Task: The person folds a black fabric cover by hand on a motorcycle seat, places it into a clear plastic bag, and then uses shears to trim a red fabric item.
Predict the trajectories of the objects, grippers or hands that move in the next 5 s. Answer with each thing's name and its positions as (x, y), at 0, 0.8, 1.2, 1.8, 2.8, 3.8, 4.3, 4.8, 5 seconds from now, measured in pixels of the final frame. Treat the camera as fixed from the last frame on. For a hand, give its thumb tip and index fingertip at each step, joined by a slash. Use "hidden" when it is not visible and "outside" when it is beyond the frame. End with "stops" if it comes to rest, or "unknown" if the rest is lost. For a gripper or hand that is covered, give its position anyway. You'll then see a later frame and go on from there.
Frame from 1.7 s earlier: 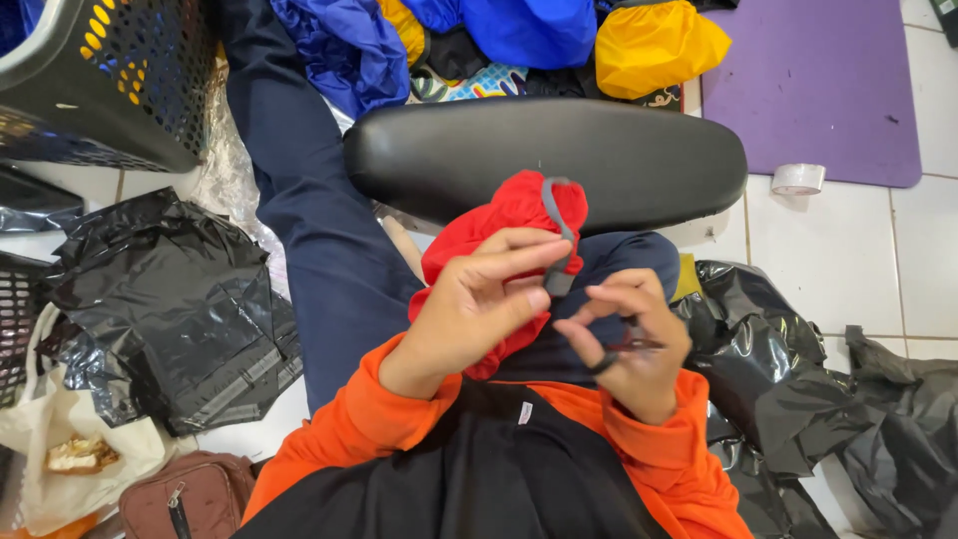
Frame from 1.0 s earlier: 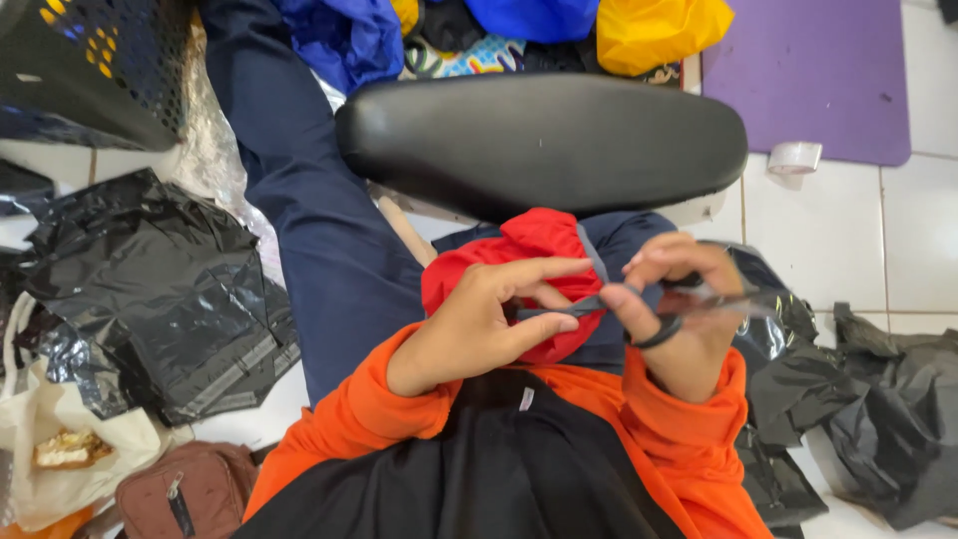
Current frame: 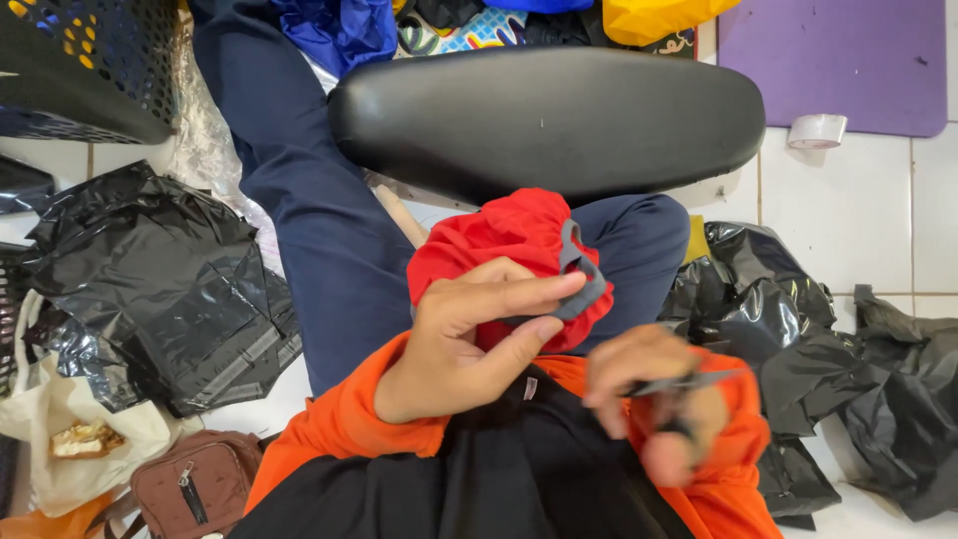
red fabric seat cover with gray trim: (506, 247) (487, 249) (489, 252) (487, 256) (498, 256) (520, 242) (503, 242) stops
black-handled scissors: (677, 389) (584, 362) (580, 360) (581, 353) (589, 355) (592, 338) stops
left hand: (549, 331)/(573, 284) (563, 320)/(562, 282) (567, 319)/(561, 330) (574, 330)/(571, 342) (583, 333)/(590, 330) (579, 309)/(587, 297) (573, 307)/(595, 309) stops
right hand: (667, 470)/(596, 401) (538, 410)/(551, 382) (531, 398)/(551, 365) (531, 388)/(545, 366) (534, 380)/(559, 360) (544, 350)/(575, 334) (556, 319)/(577, 349) (551, 331)/(575, 339) (550, 332)/(577, 338)

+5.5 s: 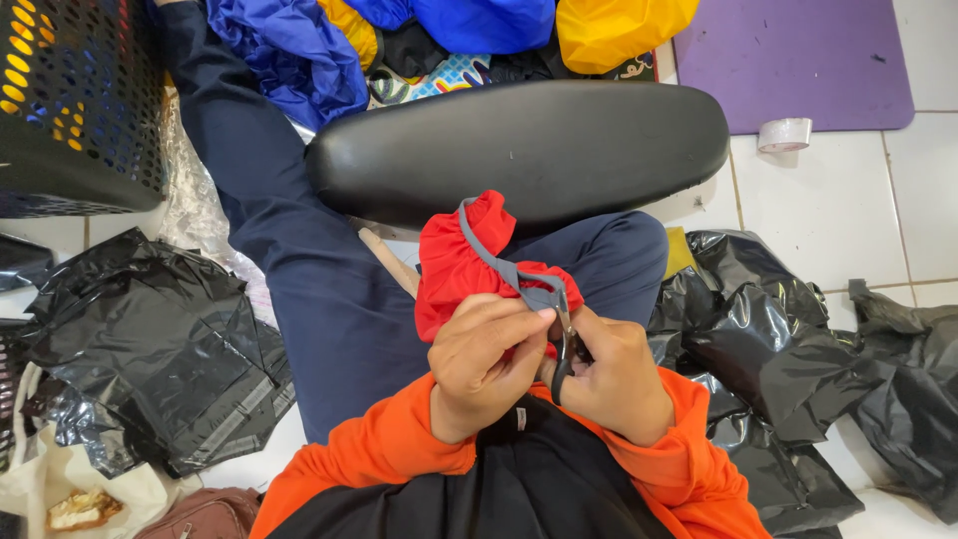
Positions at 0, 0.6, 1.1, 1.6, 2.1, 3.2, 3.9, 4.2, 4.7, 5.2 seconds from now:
red fabric seat cover with gray trim: (473, 265) (470, 270) (468, 268) (475, 267) (475, 263) (478, 264) (485, 265) (488, 276) (438, 265) (457, 252)
black-handled scissors: (566, 343) (567, 343) (575, 344) (582, 348) (581, 343) (580, 343) (680, 301) (641, 288) (634, 331) hidden
left hand: (539, 311)/(553, 317) (536, 311)/(556, 317) (542, 312)/(556, 320) (548, 319)/(562, 321) (546, 313)/(562, 317) (549, 316)/(564, 316) (540, 307)/(540, 302) (496, 279)/(451, 233) (589, 327)/(582, 282) (538, 282)/(542, 261)
right hand: (536, 344)/(557, 351) (534, 346)/(560, 358) (535, 355)/(566, 357) (531, 365)/(572, 359) (536, 357)/(569, 357) (537, 357)/(566, 356) (625, 295)/(646, 301) (640, 314)/(656, 288) (599, 336)/(638, 305) (525, 329)/(522, 281)

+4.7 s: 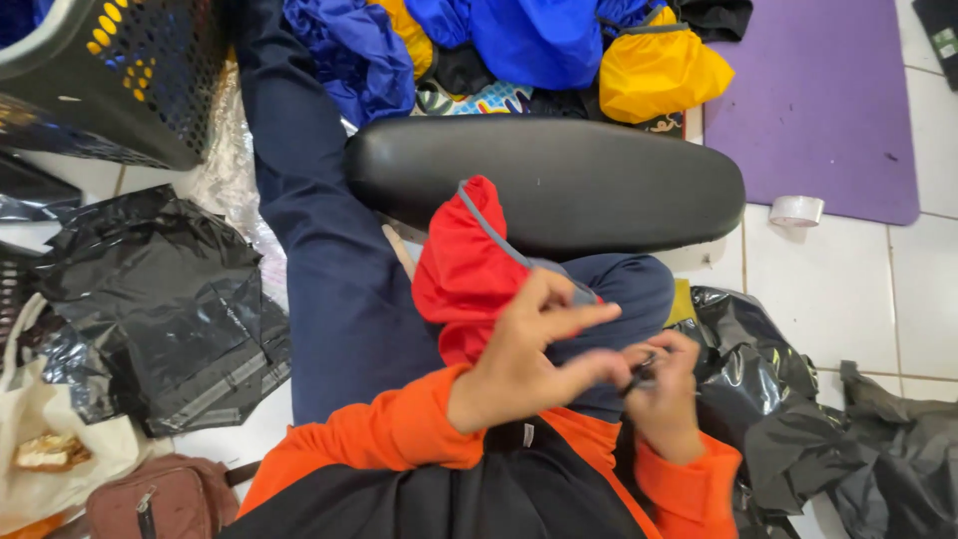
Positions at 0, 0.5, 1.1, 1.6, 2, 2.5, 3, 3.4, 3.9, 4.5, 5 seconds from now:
red fabric seat cover with gray trim: (476, 273) (494, 264) (486, 254) (511, 259) (529, 236) (561, 228) (563, 162) (513, 249) (542, 223) (529, 162) (532, 171)
black-handled scissors: (641, 370) hidden hidden (579, 340) hidden hidden hidden hidden hidden hidden hidden
left hand: (612, 356)/(613, 312) (568, 305)/(574, 286) (529, 276)/(543, 249) (570, 317)/(565, 265) (533, 278)/(577, 262) (497, 179)/(516, 176) (333, 121)/(386, 47) (330, 234)/(362, 245) (309, 184)/(334, 170) (375, 277)/(406, 251) (354, 192)/(365, 207)
right hand: (605, 370)/(648, 345) (537, 349)/(541, 303) (530, 347)/(554, 289) (562, 350)/(585, 333) (666, 377)/(681, 376) (628, 240)/(620, 210) (806, 191)/(785, 187) (731, 287)/(692, 235) (799, 228)/(791, 208) (536, 257)/(527, 244) (523, 211)/(510, 196)

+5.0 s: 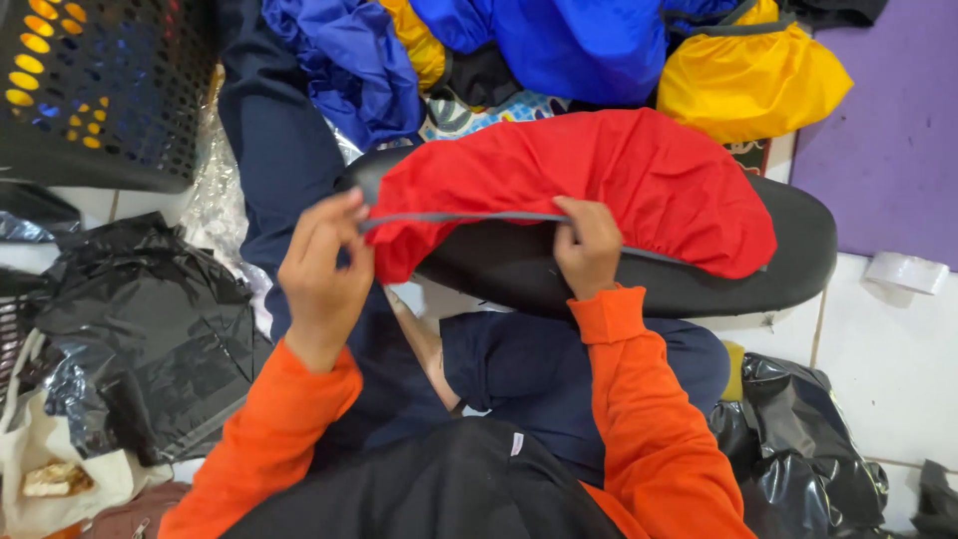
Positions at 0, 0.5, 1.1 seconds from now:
red fabric seat cover with gray trim: (576, 183) (525, 199) (517, 166)
left hand: (351, 219)/(361, 239) (320, 214)/(315, 208) (338, 111)/(308, 38)
right hand: (569, 217)/(554, 200) (501, 273)/(502, 257) (600, 260)/(617, 232)

